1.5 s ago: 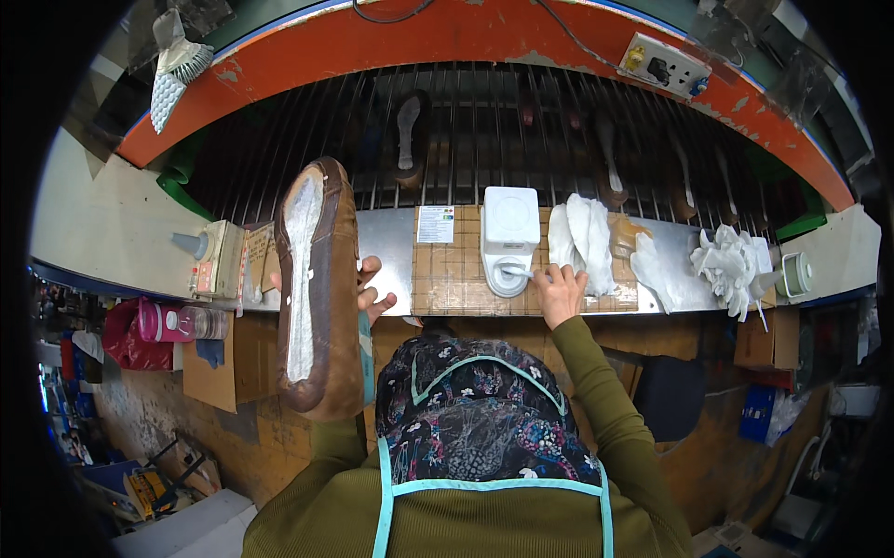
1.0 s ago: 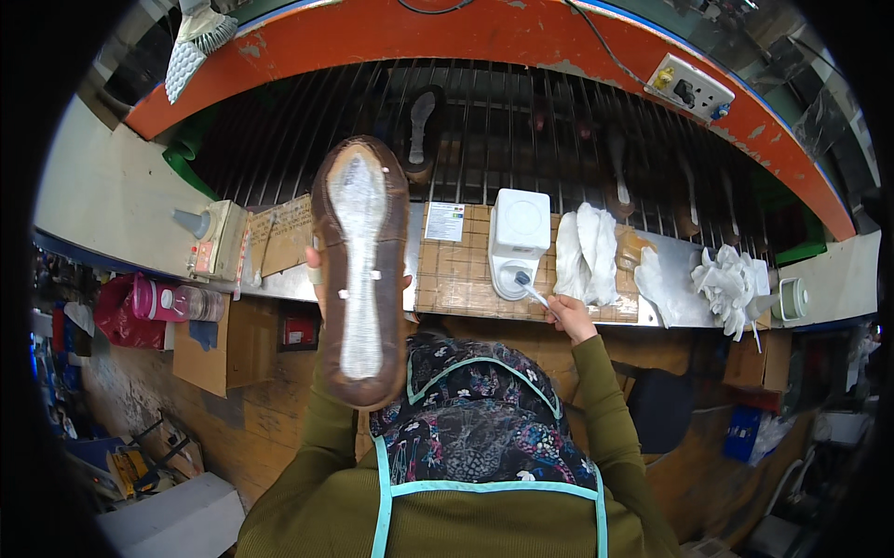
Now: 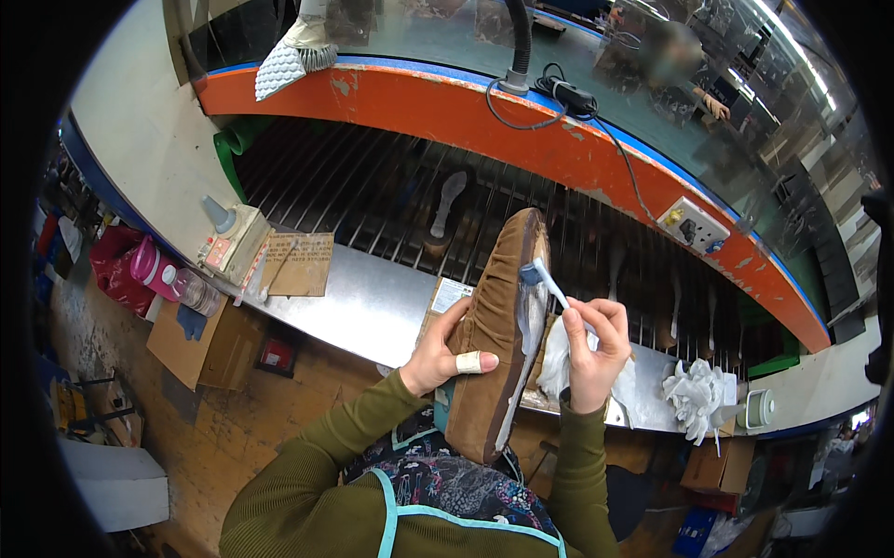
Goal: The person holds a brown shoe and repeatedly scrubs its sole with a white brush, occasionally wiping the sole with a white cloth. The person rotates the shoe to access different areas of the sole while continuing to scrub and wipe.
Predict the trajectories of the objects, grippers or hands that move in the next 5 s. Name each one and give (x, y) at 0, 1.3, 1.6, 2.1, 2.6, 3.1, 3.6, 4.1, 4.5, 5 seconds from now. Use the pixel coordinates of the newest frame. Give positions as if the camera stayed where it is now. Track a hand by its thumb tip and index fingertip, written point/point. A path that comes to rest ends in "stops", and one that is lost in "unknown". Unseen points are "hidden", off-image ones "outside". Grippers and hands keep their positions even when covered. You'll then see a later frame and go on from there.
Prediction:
brown suede shoe on teal last: (499, 335) (477, 333) (471, 333) (469, 332) (474, 335) (462, 334) (462, 330) (455, 322) (457, 319) (459, 336)
white brush with dark bristles: (553, 286) (532, 293) (519, 307) (522, 303) (536, 311) (507, 356) (508, 331) (499, 375) (501, 403) (519, 409)
left hand: (495, 361)/(491, 297) (473, 327)/(478, 283) (461, 321)/(471, 282) (449, 309)/(471, 289) (445, 298)/(482, 294) (447, 314)/(460, 292) (446, 311)/(458, 289) (441, 301)/(452, 276) (445, 291)/(458, 272) (448, 302)/(458, 294)
right hand: (566, 311)/(572, 300) (552, 305)/(558, 292) (542, 319)/(550, 306) (542, 322)/(548, 312) (555, 334)/(558, 327) (521, 378)/(525, 369) (524, 350)/(532, 337) (516, 388)/(520, 376) (519, 414)/(524, 402) (532, 420)/(532, 412)

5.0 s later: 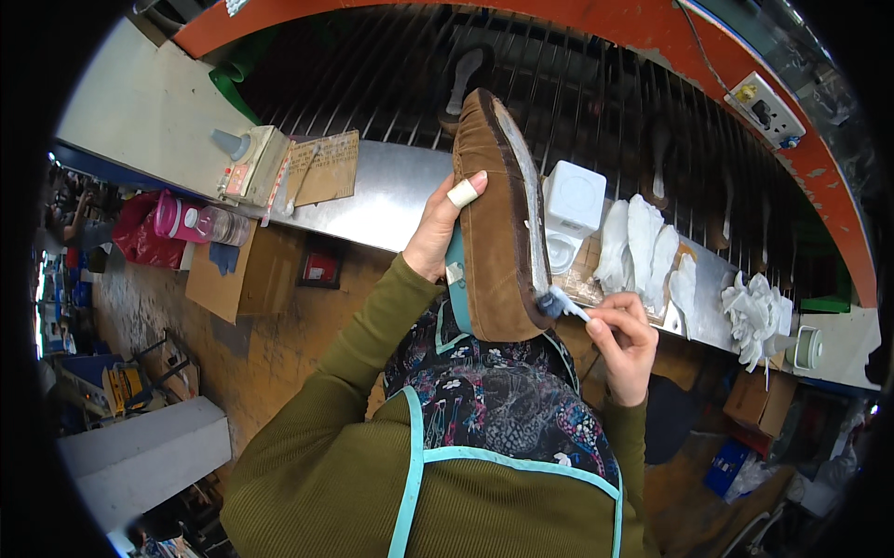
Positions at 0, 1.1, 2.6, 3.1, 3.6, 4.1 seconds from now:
brown suede shoe on teal last: (499, 218) (501, 221) (562, 332) (549, 341) (539, 346) (515, 319)
white brush with dark bristles: (571, 307) (571, 291) (574, 294) (553, 292) (553, 307) (653, 238)
left hand: (482, 176)/(496, 170) (490, 171)/(507, 178) (586, 323)/(588, 364) (564, 323)/(574, 365) (548, 322)/(564, 368) (506, 291)/(542, 342)
right hand: (587, 322)/(586, 311) (587, 305)/(592, 292) (584, 288)/(576, 265) (570, 288)/(564, 269) (571, 294)/(564, 276) (653, 258)/(647, 252)

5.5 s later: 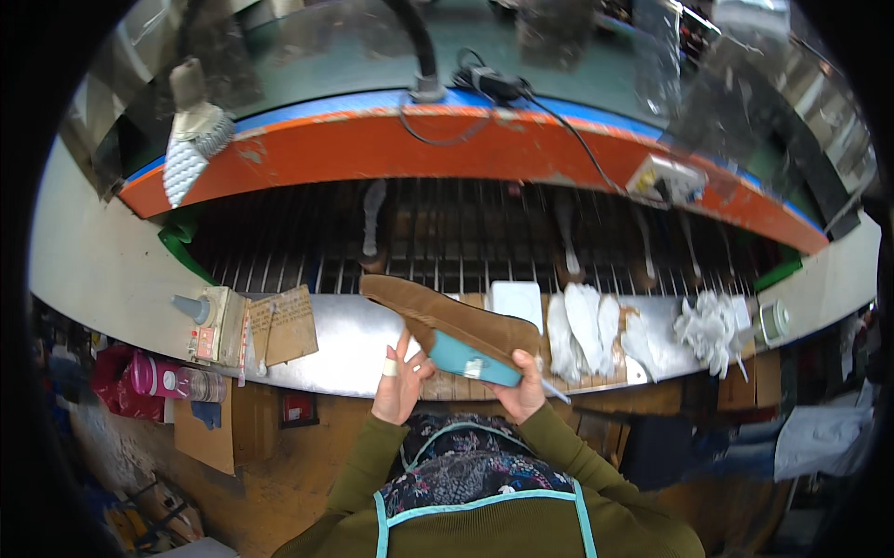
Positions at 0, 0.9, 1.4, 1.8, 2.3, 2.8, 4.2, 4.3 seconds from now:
brown suede shoe on teal last: (454, 328) (472, 241) (472, 241) (472, 241) (472, 241) (472, 241) hidden hidden
white brush with dark bristles: (555, 391) (555, 391) (555, 391) (555, 391) (538, 376) (522, 361) (556, 370) (552, 377)
brown suede shoe on teal last: (567, 239) (567, 239) (553, 248) (541, 258) (439, 394) (303, 373) (480, 369) (485, 370)
left hand: (378, 344)/(410, 326) (292, 368)/(300, 353) (300, 351)/(309, 341) (371, 319)/(388, 306) (396, 429)/(436, 371) (301, 453)/(253, 339) (461, 354)/(442, 343) (462, 354)/(445, 344)
right hand: (510, 350)/(488, 337) (503, 269)/(522, 250) (556, 274)/(575, 244) (544, 248)/(537, 239) (525, 401)/(522, 335) (534, 374)/(536, 365) (582, 387)/(589, 373) (575, 394)/(582, 379)

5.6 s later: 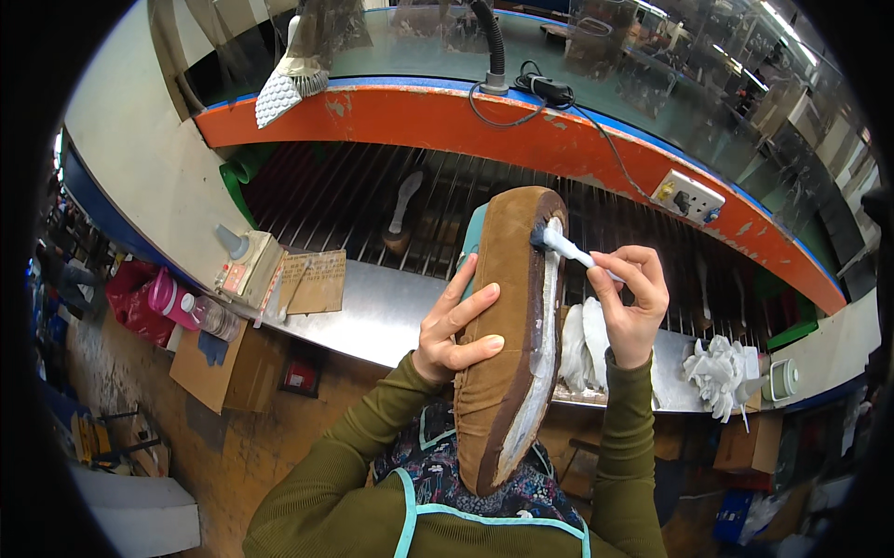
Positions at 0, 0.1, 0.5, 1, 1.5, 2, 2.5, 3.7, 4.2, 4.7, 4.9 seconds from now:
white brush with dark bristles: (567, 250) (565, 259) (549, 296) (528, 331) (518, 360) (531, 331) (552, 327) (527, 334) (534, 353) (548, 367) (548, 365)
brown suede shoe on teal last: (508, 338) (507, 340) (495, 338) (479, 326) (476, 322) (482, 316) (483, 316) (467, 310) (472, 306) (480, 308) (483, 312)
left hand: (500, 340)/(496, 340) (500, 341)/(496, 340) (490, 338)/(484, 333) (476, 325)/(467, 319) (473, 317)/(463, 305) (477, 312)/(467, 302) (477, 309)/(466, 297) (472, 314)/(471, 294) (472, 305)/(467, 274) (475, 305)/(467, 263) (479, 310)/(465, 262)
right hand: (588, 271)/(594, 256) (586, 281)/(591, 265) (568, 313)/(575, 300) (552, 343)/(556, 328) (542, 372)/(551, 352) (558, 348)/(566, 335) (568, 345)/(568, 337) (548, 352)/(550, 341) (553, 365)/(554, 354) (564, 374)/(564, 360) (562, 369)/(564, 355)

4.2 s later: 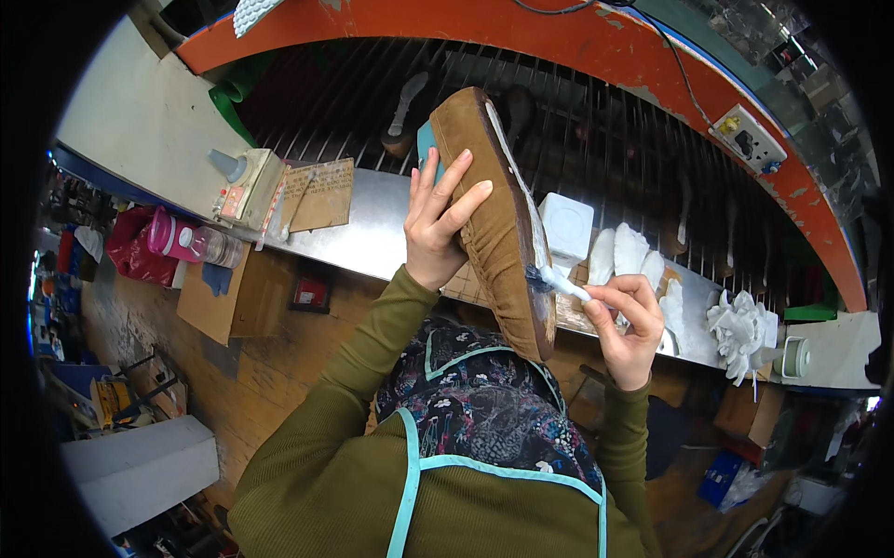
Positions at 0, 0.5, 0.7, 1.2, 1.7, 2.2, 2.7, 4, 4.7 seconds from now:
white brush with dark bristles: (564, 285) (578, 303) (580, 303) (564, 283) (545, 266) (538, 240) (573, 303) (544, 229) (552, 124)
brown suede shoe on teal last: (496, 223) (505, 226) (508, 231) (521, 258) (532, 282) (530, 316) (445, 255) (496, 223) (496, 228)
left hand: (495, 222)/(492, 185) (498, 221)/(491, 171) (503, 227)/(490, 170) (520, 276)/(506, 198) (530, 373)/(556, 312) (514, 379)/(546, 337) (352, 281)/(421, 175) (467, 253)/(488, 194) (485, 289)/(485, 194)
right hand: (585, 303)/(589, 290) (597, 315)/(600, 299) (597, 311)/(601, 294) (581, 282)/(579, 261) (564, 256)/(558, 231) (565, 240)/(565, 222) (585, 316)/(588, 315) (567, 254)/(577, 239) (581, 160)/(590, 148)

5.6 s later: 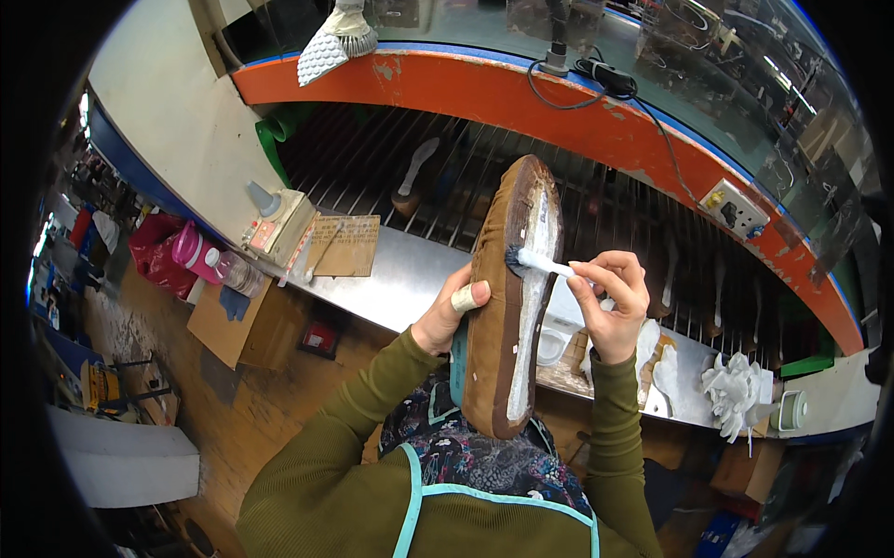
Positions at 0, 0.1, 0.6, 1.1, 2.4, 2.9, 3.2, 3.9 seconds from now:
white brush with dark bristles: (543, 264) (541, 268) (557, 257) (536, 340) (532, 353) (538, 378) (545, 381) (558, 368)
brown suede shoe on teal last: (510, 296) (508, 298) (505, 314) (496, 315) (490, 303) (489, 300) (496, 308) (511, 344)
left hand: (483, 285)/(510, 260) (481, 280)/(510, 261) (476, 279)/(515, 275) (473, 283)/(498, 279) (472, 273)/(493, 265) (478, 257)/(502, 259) (490, 254)/(514, 264) (518, 272)/(544, 300)
right hand: (566, 281)/(575, 266) (565, 285)/(574, 271) (578, 280)/(584, 269) (547, 358)/(551, 349) (546, 368)/(550, 354) (553, 392)/(555, 378) (559, 393)/(564, 379) (571, 375)/(573, 357)

